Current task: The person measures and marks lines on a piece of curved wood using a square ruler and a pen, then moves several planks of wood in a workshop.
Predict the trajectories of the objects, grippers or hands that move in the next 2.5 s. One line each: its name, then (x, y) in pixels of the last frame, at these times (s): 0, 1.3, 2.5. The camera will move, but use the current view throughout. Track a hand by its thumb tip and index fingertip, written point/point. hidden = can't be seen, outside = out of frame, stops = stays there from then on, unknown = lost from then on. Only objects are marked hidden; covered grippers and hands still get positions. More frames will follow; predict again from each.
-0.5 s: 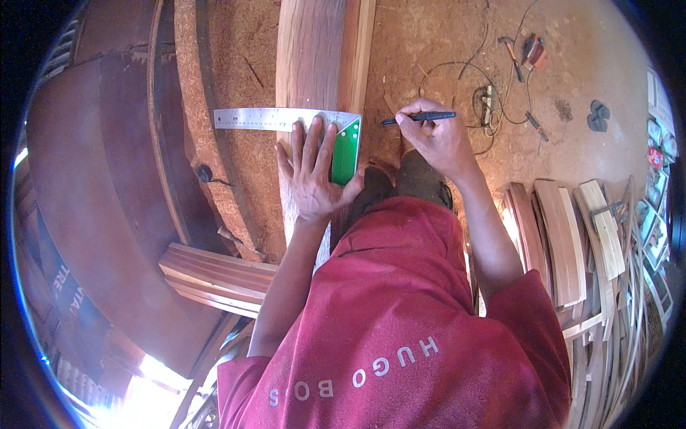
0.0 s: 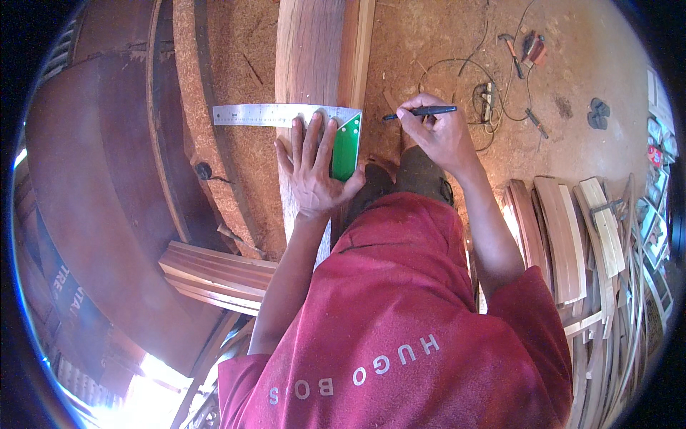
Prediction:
black pen: (422, 112) (365, 89) (456, 102)
left hand: (363, 165)/(331, 122) (366, 164)/(335, 122) (366, 175)/(338, 138)
right hand: (399, 116)/(403, 114) (343, 102)/(346, 95) (438, 105)/(450, 112)

